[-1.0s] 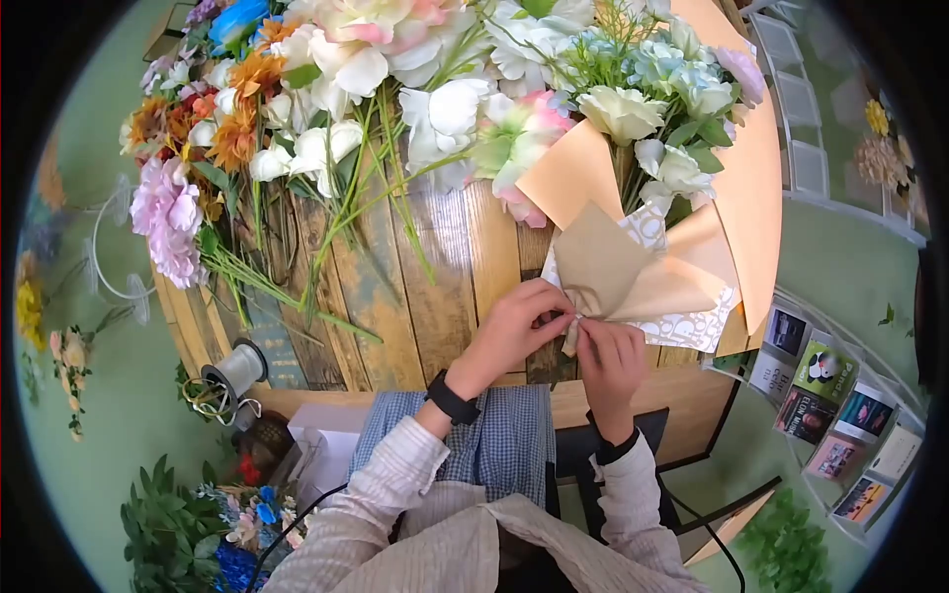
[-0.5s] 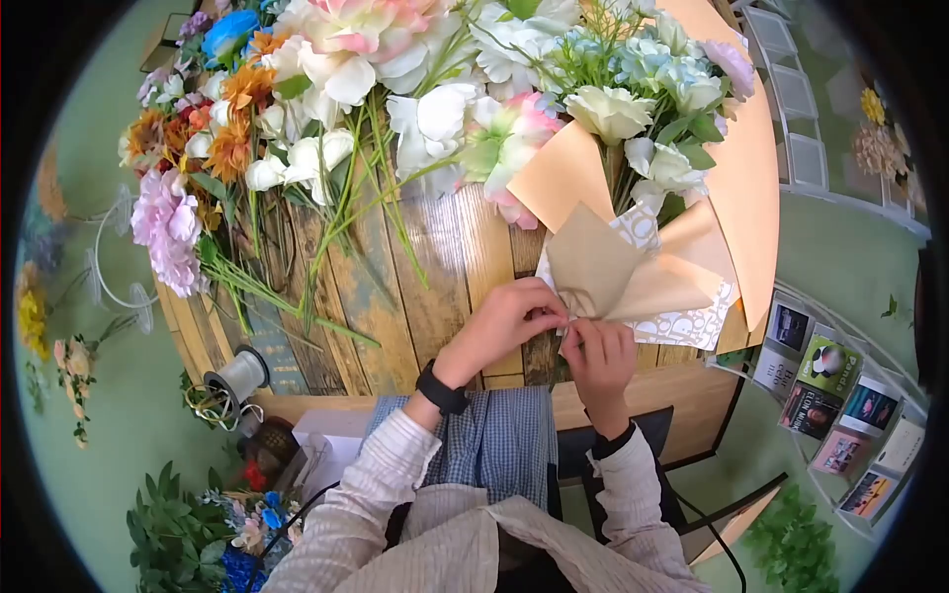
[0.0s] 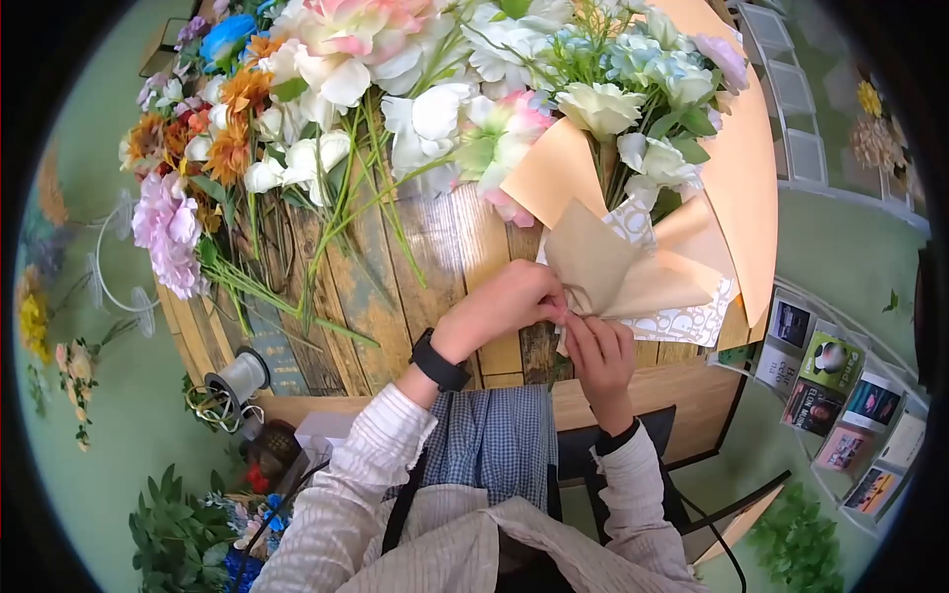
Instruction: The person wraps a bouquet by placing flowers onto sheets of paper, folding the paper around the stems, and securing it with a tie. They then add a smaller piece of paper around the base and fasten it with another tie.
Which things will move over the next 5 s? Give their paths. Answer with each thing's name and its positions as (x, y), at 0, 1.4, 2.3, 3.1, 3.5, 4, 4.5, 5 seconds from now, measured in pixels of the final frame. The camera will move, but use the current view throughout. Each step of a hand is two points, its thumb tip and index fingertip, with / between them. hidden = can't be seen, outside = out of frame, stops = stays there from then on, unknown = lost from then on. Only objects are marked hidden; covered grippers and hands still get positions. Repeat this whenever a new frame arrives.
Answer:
right hand: (574, 332)/(576, 318) (578, 327)/(582, 319) (579, 329)/(582, 320) (577, 332)/(583, 326) (579, 331)/(585, 325) (578, 333)/(585, 327) (577, 332)/(584, 326) (591, 336)/(597, 331)

